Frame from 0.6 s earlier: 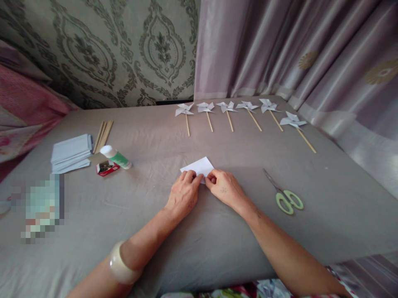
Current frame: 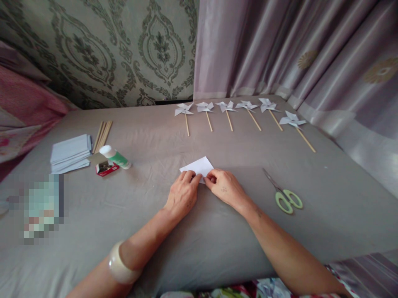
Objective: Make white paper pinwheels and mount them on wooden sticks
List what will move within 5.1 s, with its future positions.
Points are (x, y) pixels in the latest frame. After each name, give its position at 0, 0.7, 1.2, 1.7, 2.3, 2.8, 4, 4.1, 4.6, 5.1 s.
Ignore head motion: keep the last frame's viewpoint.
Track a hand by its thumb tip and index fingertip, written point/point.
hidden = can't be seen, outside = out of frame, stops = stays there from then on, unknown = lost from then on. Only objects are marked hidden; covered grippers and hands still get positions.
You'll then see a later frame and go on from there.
left hand: (195, 183)/(201, 179) (195, 183)/(203, 178) (195, 183)/(202, 179) (195, 181)/(201, 178) (197, 176)/(200, 176) (203, 177)/(202, 175) (186, 183)/(190, 181) (186, 183)/(190, 181) (185, 184)/(189, 184) (189, 189)/(193, 187)
right hand: (207, 179)/(207, 183) (206, 178)/(207, 184) (207, 179)/(207, 183) (218, 166)/(217, 171) (219, 168)/(218, 172) (219, 168)/(218, 172) (209, 181)/(203, 178) (206, 183)/(201, 180) (200, 189)/(199, 191) (201, 187)/(199, 190)

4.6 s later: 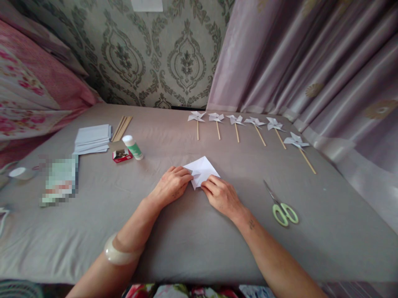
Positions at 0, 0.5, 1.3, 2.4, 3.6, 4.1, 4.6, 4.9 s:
left hand: (190, 181)/(193, 182) (193, 186)/(197, 185) (197, 185)/(199, 183) (199, 183)/(199, 184) (201, 182)/(204, 178) stops
right hand: (203, 187)/(201, 190) (204, 186)/(202, 189) (206, 180)/(203, 182) (206, 179)/(205, 178) (205, 179)/(207, 177) (205, 178)/(206, 177) (205, 178)/(206, 178) (209, 177)/(207, 177)

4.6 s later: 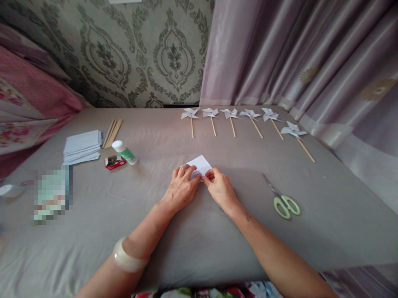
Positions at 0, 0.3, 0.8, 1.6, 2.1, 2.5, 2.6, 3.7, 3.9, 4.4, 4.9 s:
left hand: (198, 181)/(201, 178) (199, 182)/(201, 179) (199, 183)/(202, 178) (194, 178)/(190, 176) (188, 174)/(190, 172) (183, 164)/(187, 162) (185, 162)/(189, 161) (193, 176)/(197, 177) (193, 178)/(196, 180) (193, 178)/(197, 177) (194, 179)/(199, 175)
right hand: (203, 177)/(204, 177) (207, 176)/(205, 176) (209, 176)/(201, 175) (203, 176)/(199, 179) (221, 169)/(210, 162) (207, 178)/(201, 175) (205, 180)/(200, 177) (203, 175)/(202, 179) (203, 173)/(202, 177) stops

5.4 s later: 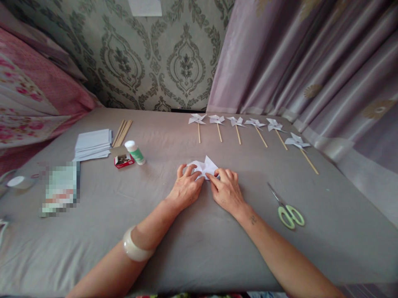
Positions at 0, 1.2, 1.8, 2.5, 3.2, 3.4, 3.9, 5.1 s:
left hand: (200, 183)/(205, 180) (201, 183)/(205, 181) (200, 183)/(205, 181) (191, 173)/(196, 172) (200, 182)/(202, 184) (200, 182)/(202, 183) (194, 173)/(197, 172) (189, 163)/(188, 164)
right hand: (212, 182)/(206, 175) (207, 180)/(204, 175) (209, 181)/(203, 175) (208, 176)/(203, 179) (212, 174)/(204, 171) (208, 176)/(202, 175) (217, 172)/(208, 167) (219, 166)/(217, 169)

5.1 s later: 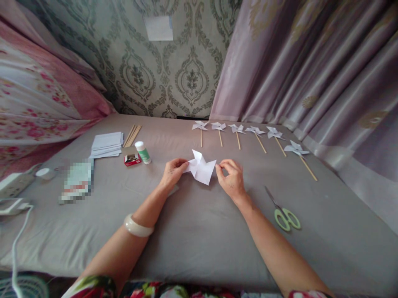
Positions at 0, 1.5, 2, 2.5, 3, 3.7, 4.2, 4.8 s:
left hand: (190, 163)/(190, 164) (197, 178)/(200, 179) (196, 181)/(198, 182) (199, 179)/(200, 181) (200, 180)/(203, 179) (200, 181)/(203, 182) stops
right hand: (218, 166)/(216, 170) (202, 183)/(202, 185) (205, 182)/(205, 186) (206, 178)/(205, 181) (206, 178)/(206, 178) stops

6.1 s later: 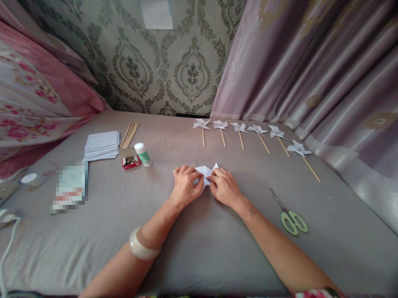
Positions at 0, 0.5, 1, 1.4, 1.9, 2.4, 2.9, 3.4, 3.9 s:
left hand: (202, 179)/(204, 180) (196, 172)/(198, 175) (190, 168)/(192, 170) (189, 168)/(192, 170) (190, 167)/(192, 169) (187, 166)/(189, 167) (185, 181)/(188, 182) (138, 175)/(143, 174) (127, 162)/(125, 158)
right hand: (212, 182)/(206, 181) (213, 177)/(206, 178) (218, 179)/(209, 177) (212, 180)/(208, 182) (210, 178)/(208, 182) (229, 169)/(227, 173) (236, 175)/(230, 171) (234, 178)/(231, 172) (236, 178)/(234, 172)

